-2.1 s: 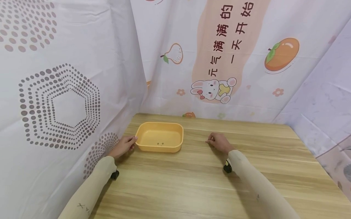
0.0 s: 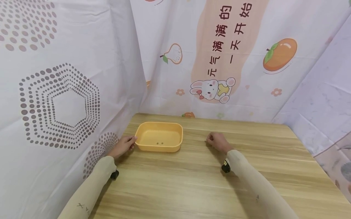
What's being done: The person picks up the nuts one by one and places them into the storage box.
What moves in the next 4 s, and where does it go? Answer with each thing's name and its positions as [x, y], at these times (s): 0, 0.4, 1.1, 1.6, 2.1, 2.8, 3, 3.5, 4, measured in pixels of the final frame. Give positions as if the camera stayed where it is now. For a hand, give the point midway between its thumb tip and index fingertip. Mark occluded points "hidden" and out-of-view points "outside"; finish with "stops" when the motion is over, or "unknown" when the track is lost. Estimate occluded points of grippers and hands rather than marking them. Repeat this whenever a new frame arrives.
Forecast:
right hand: [207, 141] [203, 140] [197, 139] [194, 139] [190, 139] [185, 139] [184, 139] [180, 139] [179, 139]

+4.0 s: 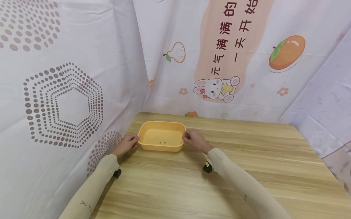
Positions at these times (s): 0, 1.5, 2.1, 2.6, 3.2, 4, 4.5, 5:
right hand: [182, 139] [191, 139] [205, 142] [212, 142] stops

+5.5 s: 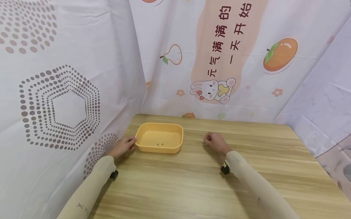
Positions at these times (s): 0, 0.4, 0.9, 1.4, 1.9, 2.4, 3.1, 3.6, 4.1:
small metal nut: [204, 139] [202, 138] [198, 136] [195, 136] [191, 136] [185, 136] [181, 137] [161, 141] [161, 141]
right hand: [204, 141] [202, 140] [198, 138] [194, 138] [190, 137] [185, 138] [180, 139] [181, 139] [184, 139]

